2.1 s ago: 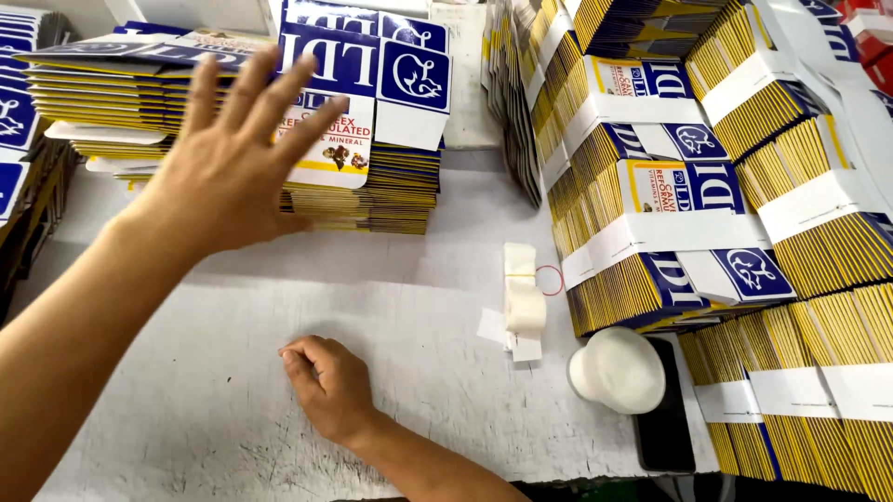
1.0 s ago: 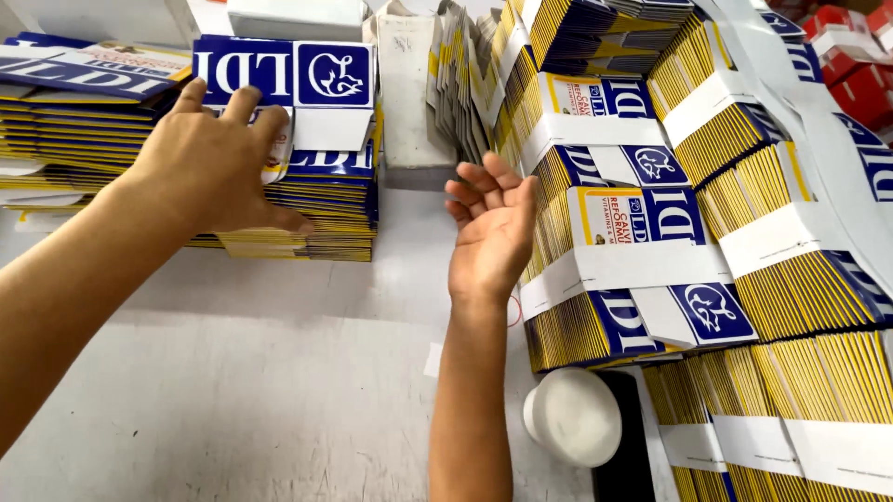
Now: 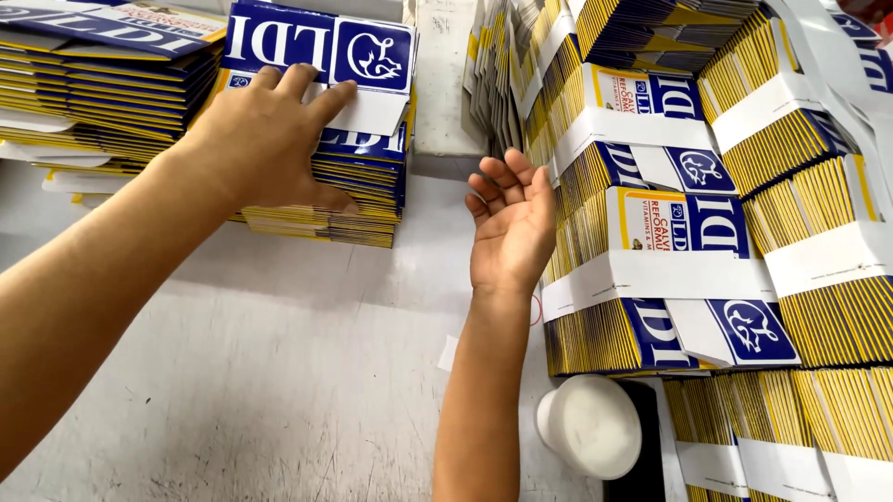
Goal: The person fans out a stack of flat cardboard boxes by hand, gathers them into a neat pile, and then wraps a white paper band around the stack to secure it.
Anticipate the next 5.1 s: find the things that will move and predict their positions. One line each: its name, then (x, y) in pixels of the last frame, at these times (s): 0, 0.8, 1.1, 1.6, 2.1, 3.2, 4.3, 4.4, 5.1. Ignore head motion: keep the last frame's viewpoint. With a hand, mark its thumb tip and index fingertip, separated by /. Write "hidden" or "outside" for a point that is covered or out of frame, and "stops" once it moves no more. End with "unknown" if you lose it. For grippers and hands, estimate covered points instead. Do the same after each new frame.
stack of flat blue and yellow cardboard boxes: (310, 109) (309, 108) (325, 106) (322, 106) (306, 106) (277, 102) outside outside outside
left hand: (348, 218)/(343, 85) (344, 190)/(334, 94) (350, 192)/(342, 95) (352, 197)/(337, 94) (338, 198)/(343, 107) (357, 207)/(349, 110) outside/(33, 371) outside/(97, 379) outside/(101, 364)
right hand: (546, 176)/(511, 158) (470, 172)/(455, 158) (432, 202)/(428, 169) (438, 196)/(428, 158) (449, 190)/(451, 158) (439, 53)/(357, 84) outside/(219, 421) outside/(195, 415) outside/(364, 400)

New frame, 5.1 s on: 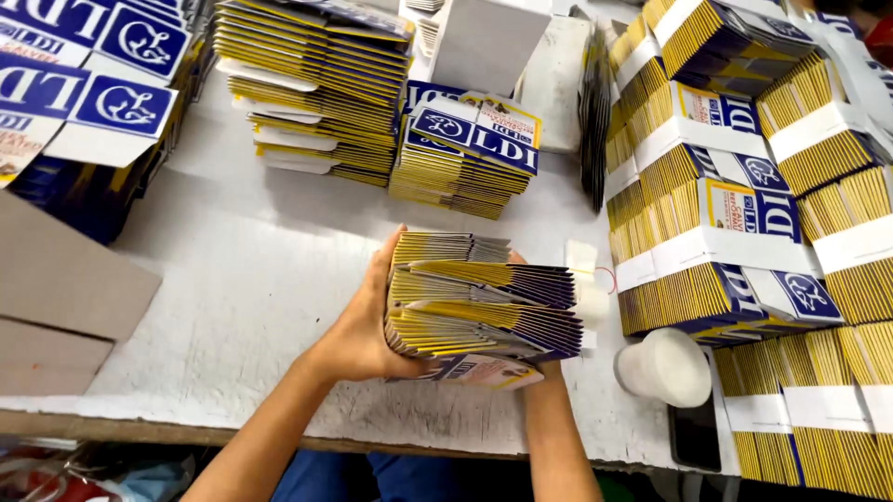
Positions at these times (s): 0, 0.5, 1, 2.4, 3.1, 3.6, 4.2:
stack of flat blue and yellow cardboard boxes: (474, 307) (471, 314) (455, 346) (471, 315) (474, 306) (474, 309) (473, 316)
left hand: (432, 372)/(397, 229) (423, 402)/(386, 261) (416, 445)/(362, 281) (429, 380)/(455, 242) (432, 370)/(459, 236) (434, 373)/(456, 238) (430, 361)/(449, 236)
right hand: (583, 340)/(539, 288) (483, 375)/(488, 336) (476, 366)/(474, 335) (590, 406)/(560, 326) (585, 367)/(556, 326) (608, 358)/(553, 338) (521, 407)/(560, 275)

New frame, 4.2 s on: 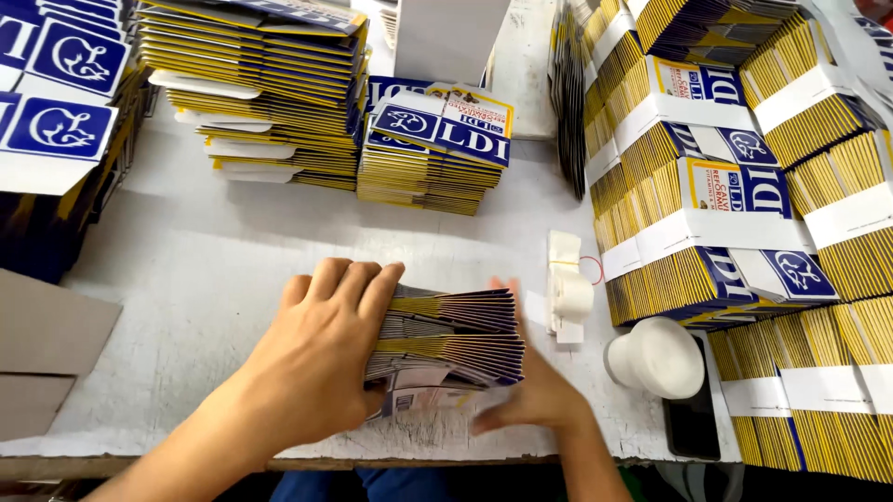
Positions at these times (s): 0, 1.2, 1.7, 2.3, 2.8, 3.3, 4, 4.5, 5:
stack of flat blue and yellow cardboard boxes: (426, 339) (435, 371) (413, 327) (423, 360) (415, 357) (403, 359) (404, 352) (418, 361) (419, 302)
left hand: (382, 392)/(389, 257) outside/(298, 299) (363, 412)/(315, 280) (362, 428)/(296, 301) (364, 389)/(353, 299) (363, 398)/(350, 301) (359, 410)/(325, 278) (369, 411)/(343, 313) (394, 358)/(362, 278)
right hand: (485, 431)/(520, 284) (504, 435)/(513, 373) (444, 395)/(452, 347) (452, 417)/(459, 384) (568, 347)/(542, 288) (350, 278)/(342, 292) (348, 262)/(316, 235) (386, 227)/(368, 197) (517, 402)/(528, 374)

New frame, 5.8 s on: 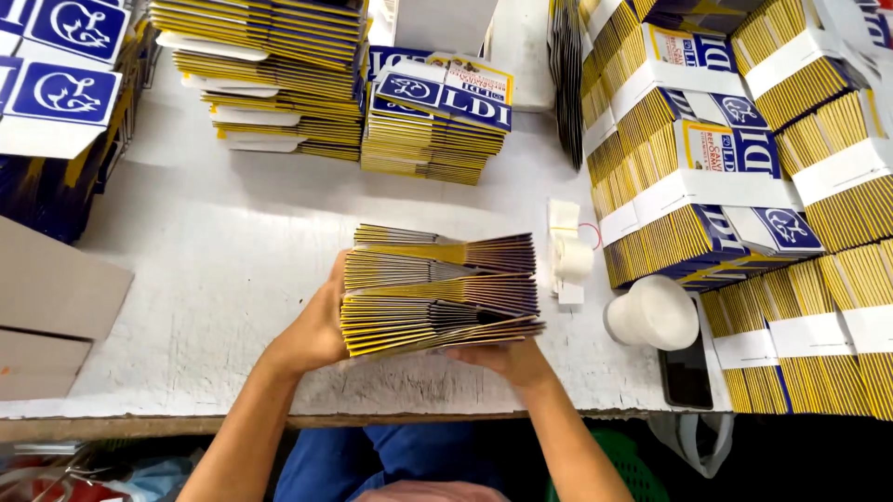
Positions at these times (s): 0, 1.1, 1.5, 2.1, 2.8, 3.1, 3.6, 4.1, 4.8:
stack of flat blue and yellow cardboard boxes: (438, 293) (426, 298) (435, 294) (416, 290) (410, 288) (431, 305) (426, 301) (426, 290) (422, 297)
left hand: (392, 340)/(383, 254) (271, 353)/(318, 260) (375, 390)/(440, 216) (381, 367)/(306, 240) (367, 397)/(231, 285) (374, 381)/(320, 244) (387, 368)/(321, 244) (397, 356)/(321, 248) (382, 352)/(344, 259)
right hand: (454, 354)/(468, 290) (434, 352)/(445, 294) (431, 360)/(443, 300) (445, 310)/(426, 215) (456, 334)/(466, 240) (454, 365)/(468, 307) (454, 371)/(458, 333) (448, 360)/(452, 330) (456, 365)/(449, 305)

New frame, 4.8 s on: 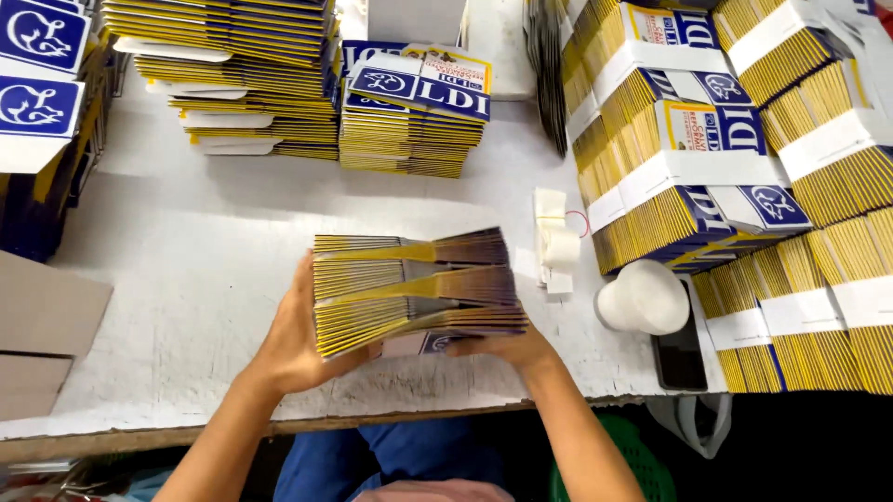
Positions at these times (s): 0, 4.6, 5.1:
white paper band: hidden (358, 180) (335, 190)
right hand: (450, 360)/(442, 300) outside (390, 67)/(376, 36)

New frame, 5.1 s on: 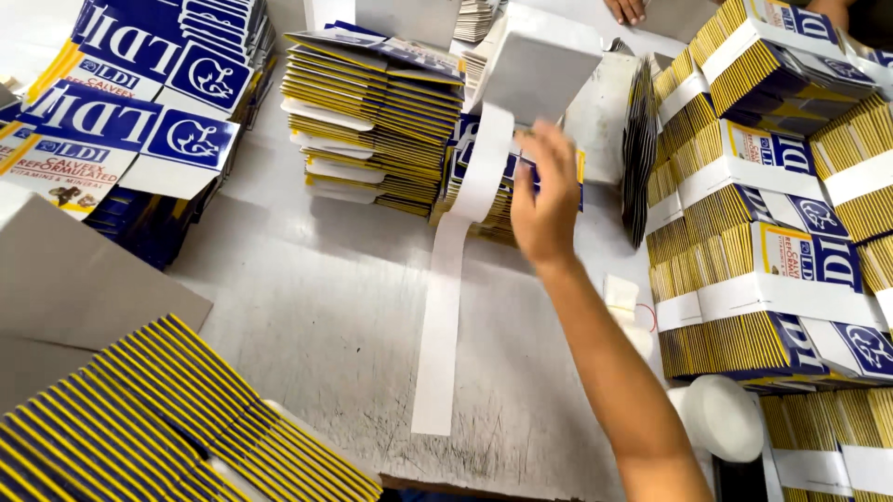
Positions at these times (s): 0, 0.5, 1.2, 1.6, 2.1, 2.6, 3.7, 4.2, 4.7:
stack of flat blue and yellow cardboard boxes: hidden (332, 419) (449, 412) (451, 392) (472, 392) (461, 398) (468, 404) (487, 387) (495, 381)
white paper band: (448, 265) (463, 296) (472, 299) stops
right hand: (524, 165)/(521, 140) (456, 438)/(451, 412) (542, 498)/(531, 359) (491, 448)/(473, 343) (518, 470)/(555, 341) (497, 469)/(564, 358) outside/(561, 353) (585, 423)/(577, 349) (612, 423)/(588, 343)

